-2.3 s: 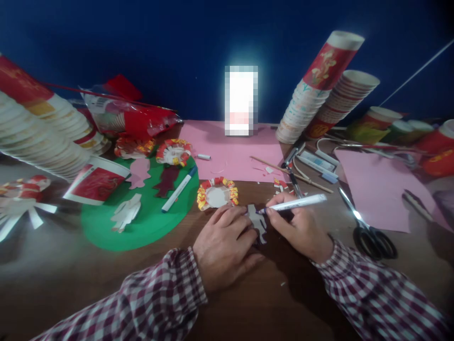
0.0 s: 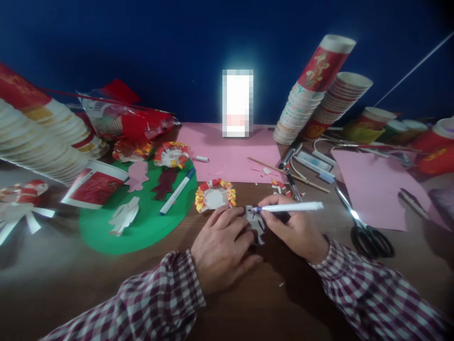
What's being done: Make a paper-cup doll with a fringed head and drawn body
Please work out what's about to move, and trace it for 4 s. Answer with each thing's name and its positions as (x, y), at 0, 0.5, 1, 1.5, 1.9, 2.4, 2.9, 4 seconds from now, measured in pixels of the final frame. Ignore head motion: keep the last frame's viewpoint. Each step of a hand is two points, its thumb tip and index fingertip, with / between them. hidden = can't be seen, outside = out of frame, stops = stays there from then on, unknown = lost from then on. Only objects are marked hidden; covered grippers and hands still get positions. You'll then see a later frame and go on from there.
white acrylic marker with purple tip: (287, 207) (284, 209) (283, 208) (286, 208) (288, 207) (296, 202) (293, 201) (294, 206)

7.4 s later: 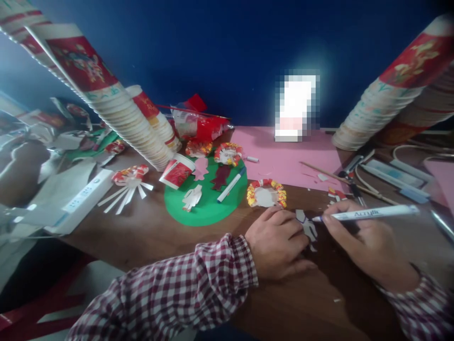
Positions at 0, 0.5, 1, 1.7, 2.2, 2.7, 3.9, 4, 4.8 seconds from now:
white acrylic marker with purple tip: (364, 214) (364, 214) (364, 213) (363, 214) (361, 214) (361, 215) (360, 218) (357, 219) (352, 220)

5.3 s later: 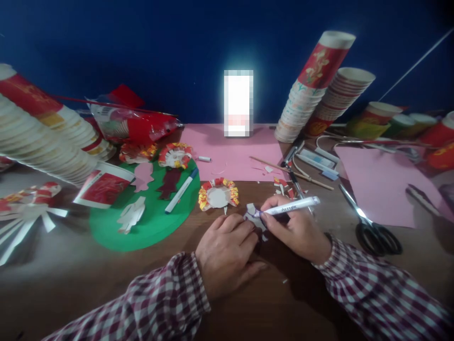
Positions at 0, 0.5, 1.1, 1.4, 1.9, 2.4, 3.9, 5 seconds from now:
white acrylic marker with purple tip: (287, 207) (288, 207) (286, 208) (284, 209) (287, 208) (289, 209) (284, 208) (290, 217)
left hand: (269, 265)/(257, 239) (268, 266)/(257, 239) (268, 266)/(258, 239) (268, 265)/(257, 239) (269, 269)/(258, 238) (272, 270)/(257, 239) (269, 266)/(258, 238) (256, 243)/(255, 224)
right hand: (265, 213)/(264, 214) (266, 213)/(264, 213) (265, 214)/(262, 214) (263, 214)/(260, 213) (265, 212)/(262, 211) (264, 213)/(262, 211) (263, 212)/(261, 211) (279, 200)/(267, 189)

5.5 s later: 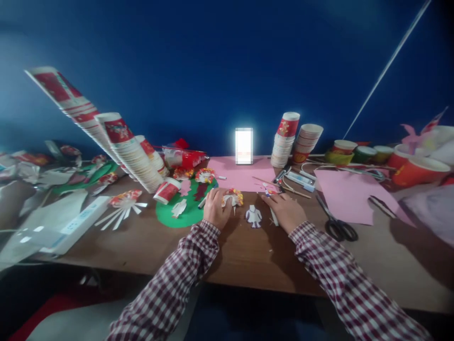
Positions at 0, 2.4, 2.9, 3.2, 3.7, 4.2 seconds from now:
red and yellow fringed doll head: (231, 199) (249, 202) stops
left hand: (228, 198)/(229, 191) (251, 200)/(247, 196) (251, 200)/(247, 196) unknown
right hand: (271, 204)/(260, 198) (263, 246)/(260, 243) (258, 246)/(252, 238) stops

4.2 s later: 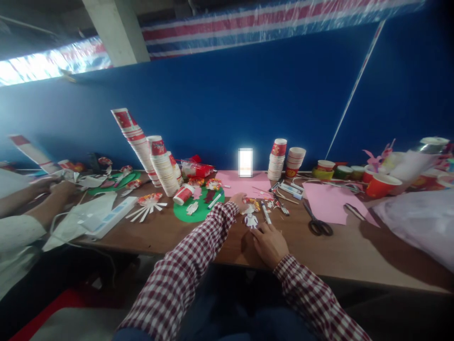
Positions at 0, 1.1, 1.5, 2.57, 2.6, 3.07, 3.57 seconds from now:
left hand: (251, 200)/(248, 195) (246, 215)/(245, 211) (242, 213)/(246, 212) (238, 214)/(246, 206) (237, 214)/(246, 206) (245, 212)/(248, 210) (244, 214)/(248, 213)

